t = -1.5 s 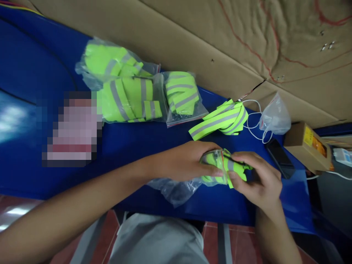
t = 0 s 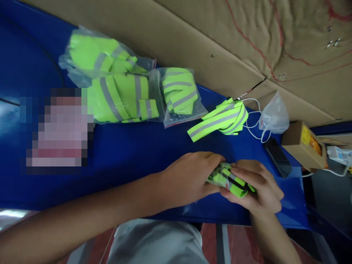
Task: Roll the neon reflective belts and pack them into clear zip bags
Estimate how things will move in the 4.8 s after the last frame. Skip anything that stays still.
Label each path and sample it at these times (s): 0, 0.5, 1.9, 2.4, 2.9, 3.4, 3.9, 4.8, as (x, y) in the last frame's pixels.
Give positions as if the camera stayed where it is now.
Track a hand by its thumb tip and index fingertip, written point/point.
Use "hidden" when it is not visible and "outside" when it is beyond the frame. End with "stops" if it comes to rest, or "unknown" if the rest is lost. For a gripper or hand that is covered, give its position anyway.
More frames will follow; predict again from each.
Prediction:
neon reflective belt: (230, 180) (229, 182) (196, 188) (203, 189) (211, 188) (210, 192) (210, 199) (208, 198)
clear zip bag: (218, 177) (220, 179) (192, 189) (202, 187) (210, 187) (208, 189) (209, 196) (207, 196)
left hand: (224, 185)/(225, 166) (216, 185)/(226, 174) (221, 160)/(222, 145) (216, 151)/(211, 154) (221, 150)/(221, 154) (217, 154)/(219, 158) (221, 159)/(225, 162) (222, 168)/(225, 166)
right hand: (220, 184)/(231, 171) (217, 185)/(226, 172) (225, 167)/(221, 163) (233, 159)/(224, 161) (242, 156)/(234, 160) (237, 160)/(232, 164) (230, 163)/(228, 166) (227, 166)/(228, 169)

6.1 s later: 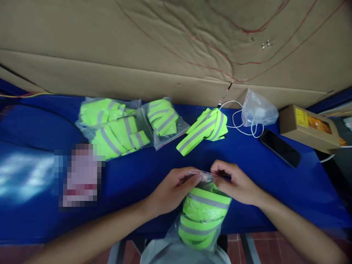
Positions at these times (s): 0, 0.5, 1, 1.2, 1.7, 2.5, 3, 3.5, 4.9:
neon reflective belt: (203, 216) (204, 214) (203, 214) (204, 213) (204, 217) (206, 218) (205, 221) (202, 222) (282, 160)
clear zip bag: (201, 213) (202, 212) (201, 212) (202, 211) (202, 216) (203, 216) (203, 220) (200, 220) (286, 162)
left hand: (203, 177)/(210, 178) (202, 176)/(208, 180) (201, 175)/(207, 179) (201, 176)/(208, 177) (204, 178)/(212, 180) (202, 175)/(204, 179) (203, 178)/(203, 183) (204, 177)/(201, 184) (203, 193)/(209, 197)
right hand: (215, 182)/(217, 182) (214, 181)/(216, 182) (217, 180)/(219, 180) (215, 179)/(217, 181) (214, 185)/(215, 184) (213, 184)/(214, 183) (210, 185)/(212, 184) (206, 184)/(206, 182) (247, 153)/(240, 144)

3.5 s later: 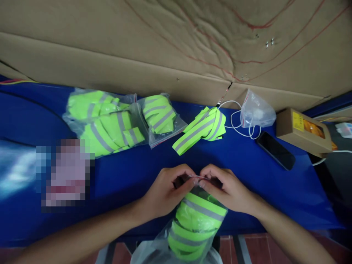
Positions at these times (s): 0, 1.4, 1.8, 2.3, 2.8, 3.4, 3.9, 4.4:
neon reflective belt: (196, 224) (278, 162) (272, 161) stops
clear zip bag: (194, 222) (282, 164) (275, 162) stops
neon reflective belt: (203, 127) (203, 127) (203, 127) (206, 131) (214, 156) (205, 163) (194, 161) (191, 156)
left hand: (200, 178)/(197, 185) (199, 194)/(205, 198) (193, 186)/(201, 187) (181, 162)/(189, 147) (199, 189)/(203, 155) (193, 162)/(188, 165) (185, 155)/(190, 148) (178, 145)/(179, 149)
right hand: (202, 184)/(202, 183) (244, 154)/(237, 145) (199, 143)/(194, 124) (199, 142)/(188, 135) (220, 149)/(216, 137) (227, 139)/(223, 127) (201, 183)/(202, 142) (210, 179)/(202, 153)

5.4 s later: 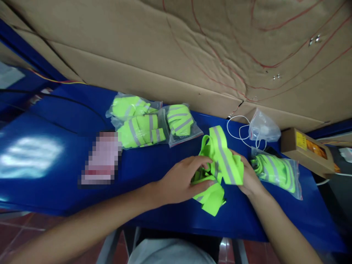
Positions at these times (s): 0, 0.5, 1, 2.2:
neon reflective belt: (218, 170) (225, 161) (220, 167) (208, 176)
left hand: (214, 183)/(213, 168) (211, 212)/(214, 199) (203, 197)/(222, 183) (161, 217)/(192, 200)
right hand: (222, 157)/(219, 152) (238, 142)/(236, 138) (234, 154)/(239, 159) (200, 177)/(194, 159)

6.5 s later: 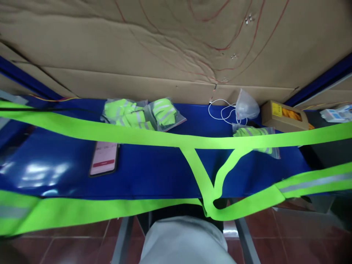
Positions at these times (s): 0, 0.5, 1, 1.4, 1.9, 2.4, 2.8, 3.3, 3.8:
neon reflective belt: hidden (203, 170) (200, 171) (203, 170) (199, 169) (195, 171) (190, 173) (200, 169) (200, 171)

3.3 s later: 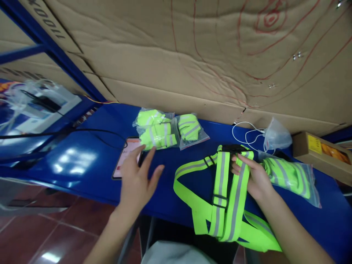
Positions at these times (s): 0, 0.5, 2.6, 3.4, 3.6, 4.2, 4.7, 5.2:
neon reflective belt: (223, 198) (222, 201) (212, 206) (220, 198) (226, 202) (218, 201) (221, 195) (218, 195)
left hand: (161, 164)/(157, 146) (151, 164)/(149, 156) (229, 200)/(227, 192) (234, 207)/(233, 215) (237, 215)/(238, 222) (230, 207)/(232, 214) (231, 191)/(247, 209) (234, 198)/(242, 213)
right hand: (237, 154)/(234, 159) (234, 160)/(231, 163) (217, 178)/(215, 178) (228, 168)/(224, 168) (233, 164)/(228, 169) (220, 169)/(219, 172) (221, 174)/(220, 169) (219, 167)/(215, 169)

